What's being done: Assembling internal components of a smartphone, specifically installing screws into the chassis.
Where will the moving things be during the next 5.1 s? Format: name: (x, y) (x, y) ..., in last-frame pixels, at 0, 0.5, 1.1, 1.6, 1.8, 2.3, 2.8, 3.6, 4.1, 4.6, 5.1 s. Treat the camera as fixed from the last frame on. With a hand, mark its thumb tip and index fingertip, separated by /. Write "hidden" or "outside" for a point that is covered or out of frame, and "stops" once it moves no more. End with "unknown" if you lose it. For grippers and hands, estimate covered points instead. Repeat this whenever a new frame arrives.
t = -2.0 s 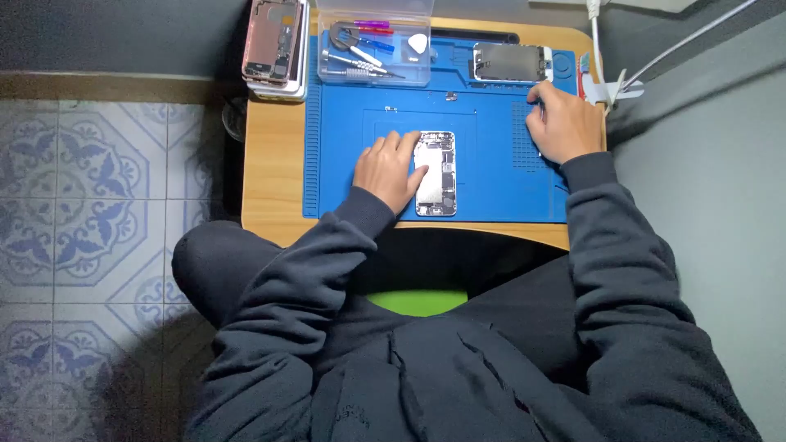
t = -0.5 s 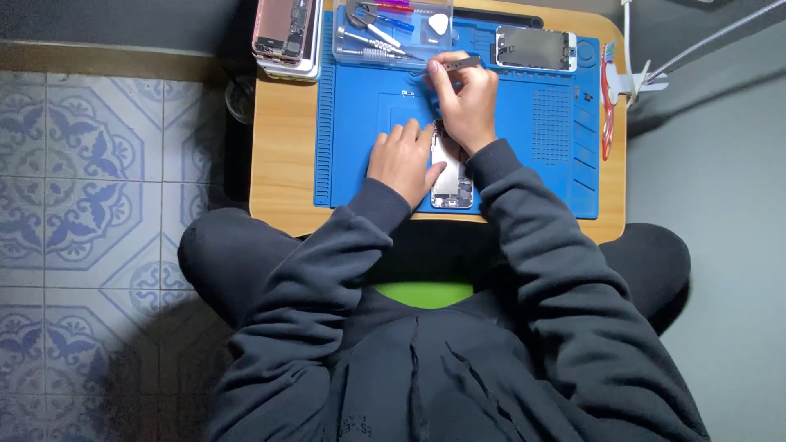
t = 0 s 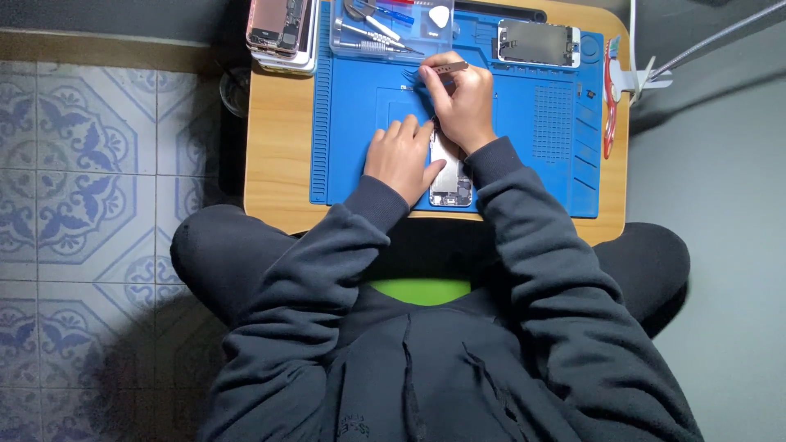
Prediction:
metal tweezers: (445, 69) (444, 69) (445, 69) (458, 65) (509, 90) (511, 158) (505, 165) (569, 109) (536, 165) (504, 187) (503, 188)
left hand: (442, 161)/(429, 125) (442, 160)/(429, 124) (442, 160)/(429, 124) (441, 159)/(428, 123) (443, 156)/(431, 126) (459, 154)/(459, 160) (459, 150)/(453, 164) (454, 145)/(453, 147) (454, 145)/(453, 136) stops
right hand: (425, 65)/(421, 70) (425, 66)/(421, 70) (425, 67)/(421, 72) (439, 62)/(433, 63) (484, 89)/(480, 86) (487, 151)/(483, 153) (481, 165)/(482, 159) (548, 106)/(543, 95) (501, 151)/(499, 146) (489, 167)/(472, 165) (487, 167)/(471, 165)

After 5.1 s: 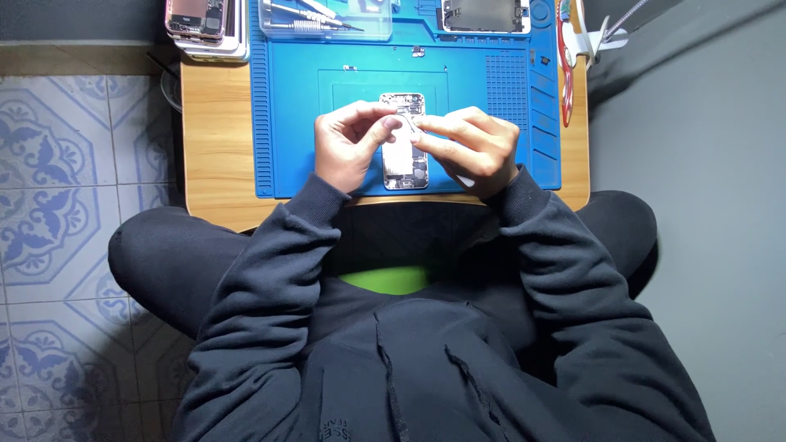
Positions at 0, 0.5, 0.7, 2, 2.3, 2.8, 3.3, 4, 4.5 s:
metal tweezers: (445, 161) (450, 160) (450, 160) (448, 166) (448, 167) (452, 137) (435, 108) (414, 108) (403, 117)
left hand: (398, 117)/(398, 108) (399, 121)/(400, 111) (399, 119)/(400, 110) (397, 118)/(399, 112) (396, 119)/(398, 110) (401, 120)/(402, 110) (391, 128)/(380, 118) (390, 127)/(380, 119) (387, 125)/(375, 132)
right hand: (426, 140)/(409, 139) (422, 139)/(409, 138) (422, 138)/(410, 137) (424, 139)/(411, 140) (423, 139)/(408, 141) (425, 125)/(419, 130) (413, 105)/(410, 106) (396, 106)/(392, 104) (389, 112)/(386, 108)

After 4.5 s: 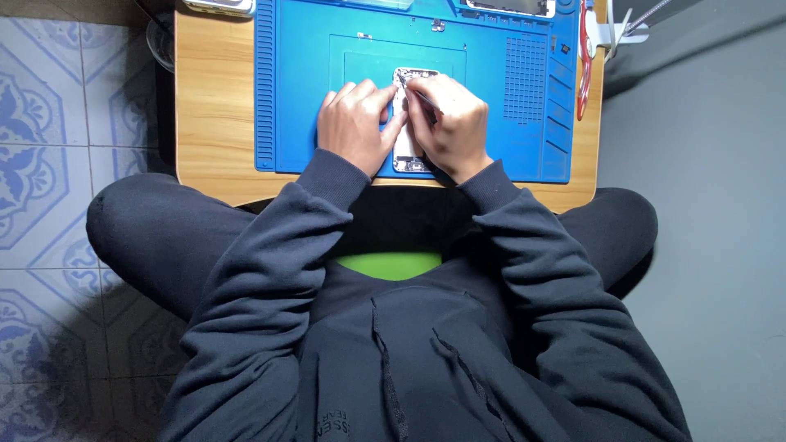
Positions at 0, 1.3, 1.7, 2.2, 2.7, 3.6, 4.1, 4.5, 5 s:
metal tweezers: (424, 98) (426, 102) (439, 94) (567, 56) (543, 56) (544, 60) stops
blue screwdriver: hidden hidden hidden hidden hidden hidden outside (446, 11) (483, 61)
left hand: (402, 105)/(388, 112) (402, 107)/(387, 115) (404, 110)/(392, 108) (395, 116)/(396, 78) (392, 122)/(402, 90) (396, 124)/(404, 93) (413, 116)/(404, 87) (412, 119)/(403, 92) (411, 122)/(401, 91)
right hand: (410, 91)/(407, 87) (411, 93)/(410, 89) (421, 86)/(422, 77) (569, 59)/(557, 48) (540, 67)/(544, 55) unknown

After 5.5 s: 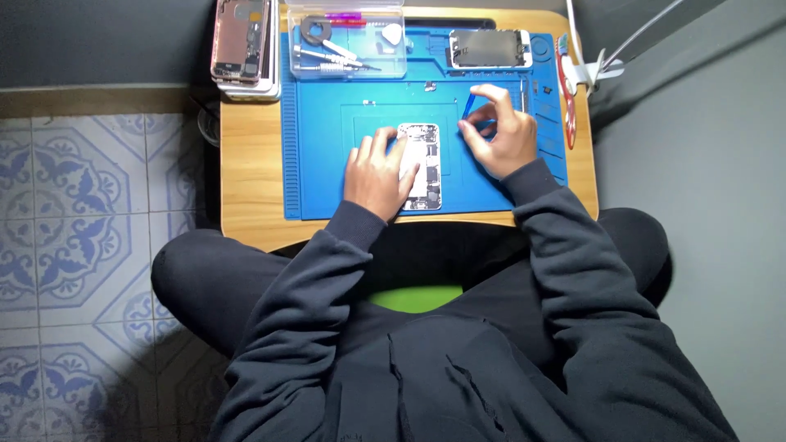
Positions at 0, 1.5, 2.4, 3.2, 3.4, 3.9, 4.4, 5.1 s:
blue screwdriver: (467, 110) (417, 108) (416, 105) (417, 102) (415, 101) (416, 103) (411, 109) (407, 111)
right hand: (463, 119)/(473, 93) (409, 118)/(425, 93) (408, 117)/(425, 91) (407, 115)/(423, 86) (407, 115)/(422, 87) (407, 116)/(422, 88) (408, 118)/(416, 95) (398, 112)/(403, 99)

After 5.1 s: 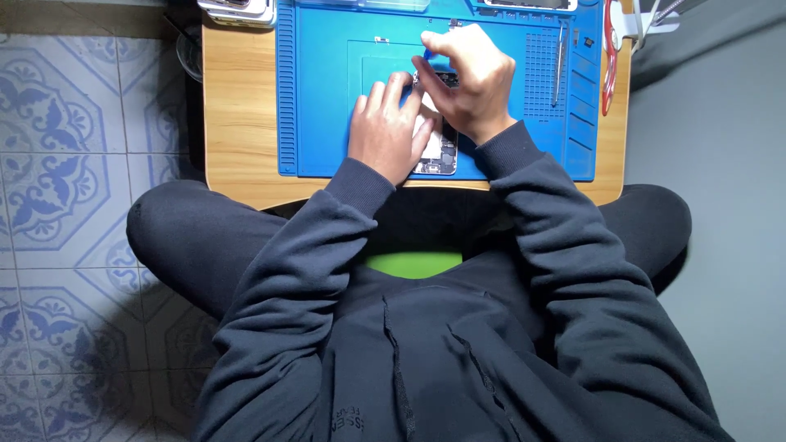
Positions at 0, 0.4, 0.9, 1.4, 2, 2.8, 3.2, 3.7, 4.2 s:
blue screwdriver: (427, 55) (436, 51) (425, 59) (424, 64) (429, 55) (428, 57) (425, 57) (451, 42) outside
right hand: (416, 55)/(424, 39) (424, 47)/(432, 36) (427, 51)/(423, 38) (420, 57)/(424, 48) (431, 44)/(426, 37) (428, 46)/(431, 50) (424, 51)/(426, 43) (469, 28)/(473, 30) outside

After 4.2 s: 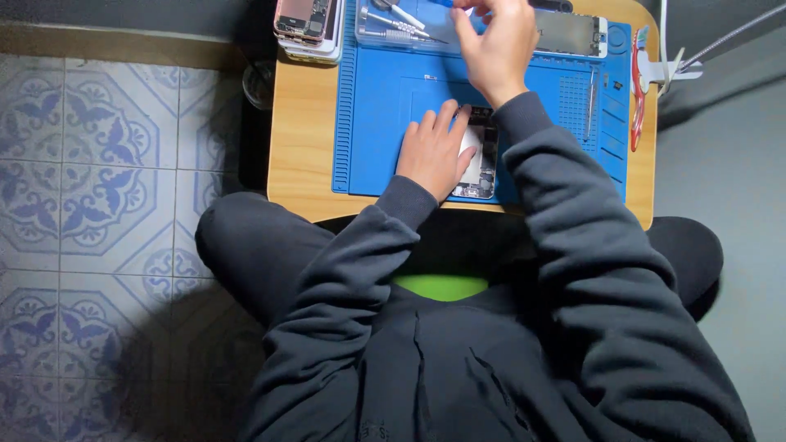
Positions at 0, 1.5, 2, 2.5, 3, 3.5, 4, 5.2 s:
metal tweezers: (589, 106) (598, 89) (599, 90) (594, 96) (536, 113) (461, 81) (462, 81) (513, 127)
blue screwdriver: (447, 4) (425, 8) (425, 8) (425, 8) hidden hidden hidden hidden
small silver bracket: (430, 76) (430, 76) (430, 76) (430, 76) (430, 76) (430, 76) (430, 76) (474, 119)
left hand: (473, 146)/(465, 109) (474, 149)/(466, 111) (475, 150)/(465, 113) (474, 148)/(464, 118) (463, 148)/(472, 114) (469, 144)/(468, 117) (472, 146)/(466, 120) (472, 119)/(475, 117)
right hand: (456, 7)/(461, 10) (585, 93)/(599, 93) (591, 100)/(604, 82) (592, 109)/(592, 98) (536, 113)/(531, 101) (470, 83)/(465, 75) (466, 83)/(460, 77) (516, 131)/(508, 125)

